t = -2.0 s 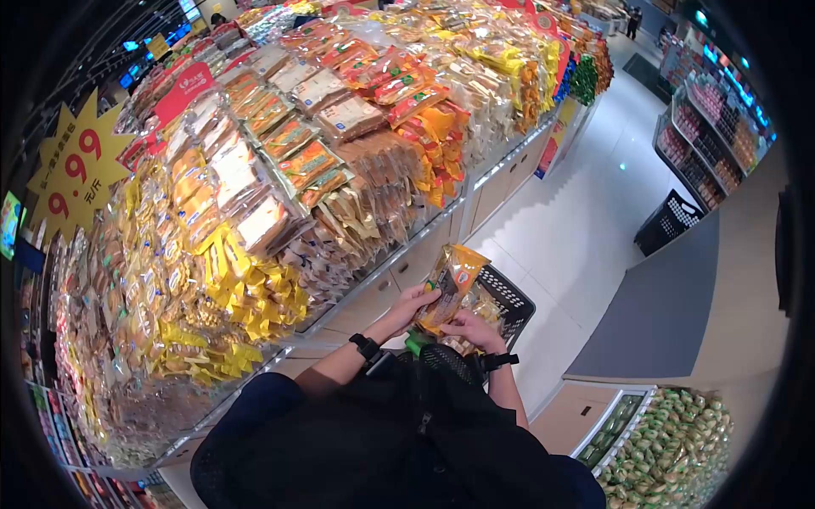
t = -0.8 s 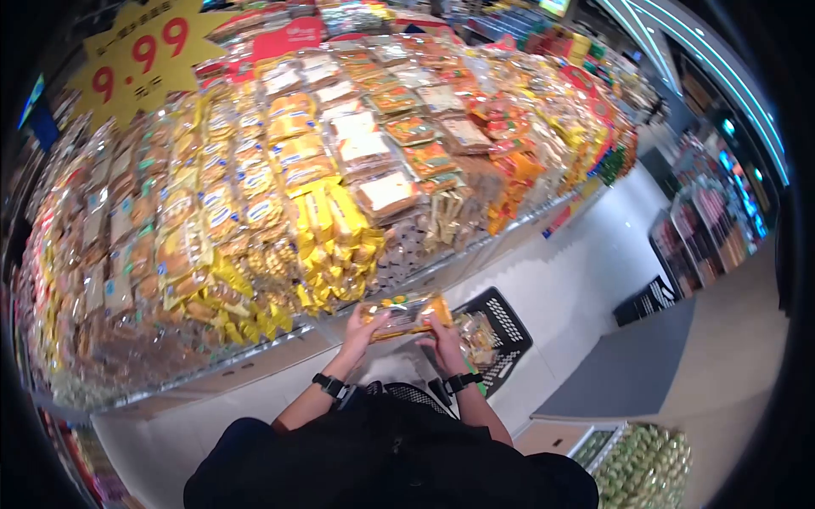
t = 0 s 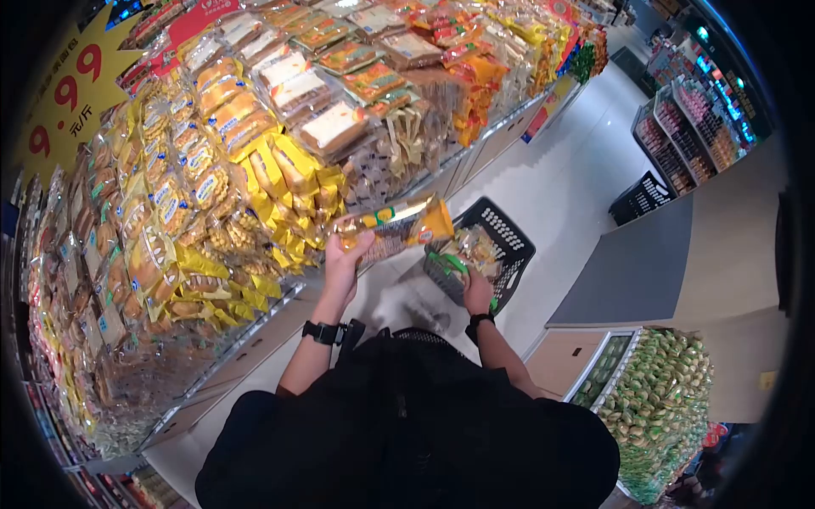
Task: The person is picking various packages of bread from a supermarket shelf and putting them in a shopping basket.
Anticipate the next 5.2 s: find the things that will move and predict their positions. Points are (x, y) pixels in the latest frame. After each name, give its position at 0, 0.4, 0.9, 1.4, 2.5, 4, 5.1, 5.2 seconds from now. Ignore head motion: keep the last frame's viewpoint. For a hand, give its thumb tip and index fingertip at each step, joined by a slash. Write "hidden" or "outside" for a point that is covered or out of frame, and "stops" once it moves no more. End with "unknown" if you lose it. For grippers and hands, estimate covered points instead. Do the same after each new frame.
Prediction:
orange-edged bread packet: (395, 229) (474, 194) (526, 195) (548, 167) (583, 98) (542, 23) stops
black shopping basket with green handle: (484, 255) (505, 236) (529, 225) (551, 201) (592, 149) (608, 65) stops
left hand: (369, 230)/(358, 214) (476, 184)/(466, 176) (540, 177)/(527, 174) (556, 145)/(548, 144) (591, 83)/(583, 79) (576, 22)/(574, 21) (579, 28)/(574, 22) (588, 42)/(583, 37)
right hand: (466, 272)/(468, 263) (500, 237)/(502, 231) (529, 219)/(530, 211) (555, 191)/(553, 185) (595, 144)/(595, 150) (563, 14)/(556, 14) (581, 35)/(579, 31) (585, 55)/(583, 54)

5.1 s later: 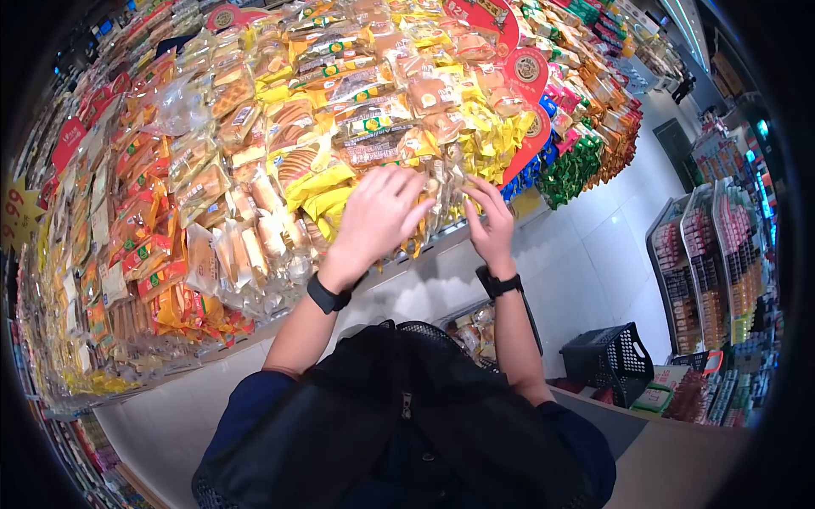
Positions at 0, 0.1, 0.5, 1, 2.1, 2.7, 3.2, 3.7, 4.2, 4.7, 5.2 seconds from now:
black shopping basket with green handle: (481, 333) (481, 333) (475, 337) (472, 371) (342, 419) (300, 450) (276, 466) (272, 446) (291, 422) stops
left hand: (430, 200)/(421, 176) (453, 244)/(447, 224) (434, 340)/(437, 328) (415, 383)/(443, 373) (298, 441)/(310, 434) (262, 466)/(269, 457) (236, 477)/(241, 472) (233, 492)/(229, 480) (245, 477)/(238, 469) (239, 463)/(241, 462) (244, 470)/(240, 465)
right hand: (469, 199)/(468, 186) (485, 240)/(485, 234) (455, 386)/(465, 381) (430, 389)/(439, 383) (324, 455)/(329, 452) (276, 478)/(284, 476) (242, 497)/(251, 490) (261, 454)/(264, 455) (294, 421)/(299, 420) (304, 403)/(311, 393) (296, 409)/(309, 402)

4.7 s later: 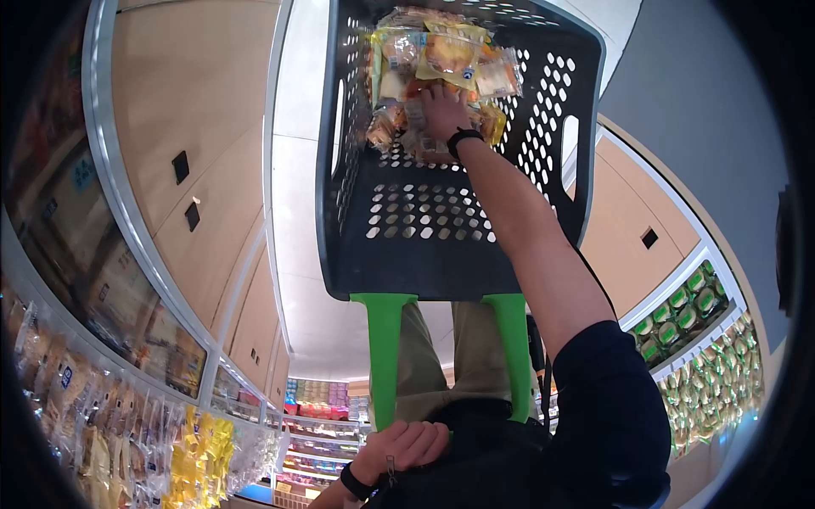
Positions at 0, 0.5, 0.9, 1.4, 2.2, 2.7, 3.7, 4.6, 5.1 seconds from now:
black shopping basket with green handle: (452, 150) (486, 172) (549, 256) (549, 256) (549, 256) (549, 256) (488, 313) (433, 374) (406, 359)
clear bun packet with red label: (430, 97) (450, 117) hidden hidden outside outside outside outside (341, 497)
left hand: (432, 426)/(435, 424) (458, 451)/(441, 451) outside unknown
right hand: (431, 116)/(425, 88) (438, 138)/(449, 93) unknown

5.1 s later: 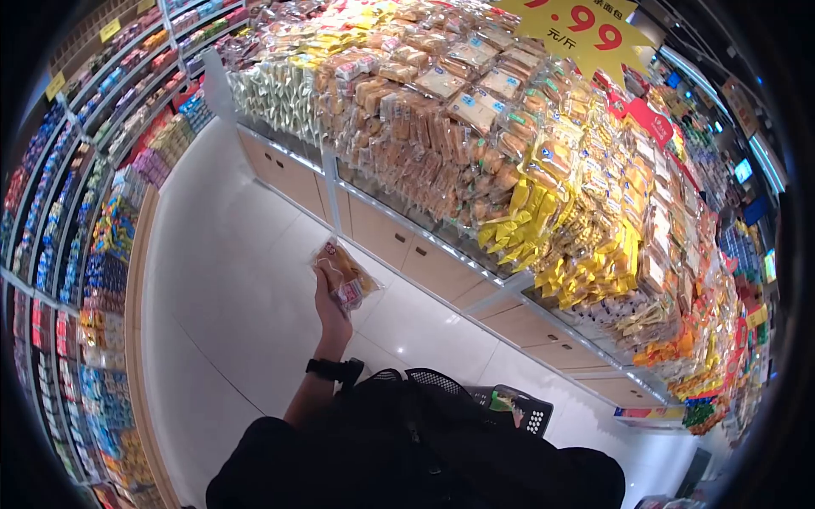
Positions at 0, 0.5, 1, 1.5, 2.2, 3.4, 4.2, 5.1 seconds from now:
black shopping basket with green handle: (516, 410) (506, 387) (488, 353) (415, 320) (396, 299) (316, 154) stops
clear bun packet with red label: (345, 275) (333, 205) (328, 135) (324, 88) (319, 56) (339, 29) (361, 34) (361, 35)
left hand: (314, 266)/(333, 254) (310, 184)/(323, 181) (314, 109)/(326, 112) (304, 62)/(315, 68) (309, 32)/(306, 31) (321, 10)/(323, 10) (335, 24)/(343, 20) (308, 26)/(316, 17)
right hand: (498, 406)/(505, 409) (463, 349)/(469, 355) (441, 312)/(448, 320) (396, 302)/(403, 313) (371, 267)/(381, 279) (324, 17)/(335, 2) (358, 29)/(365, 21) (361, 54)/(373, 49)

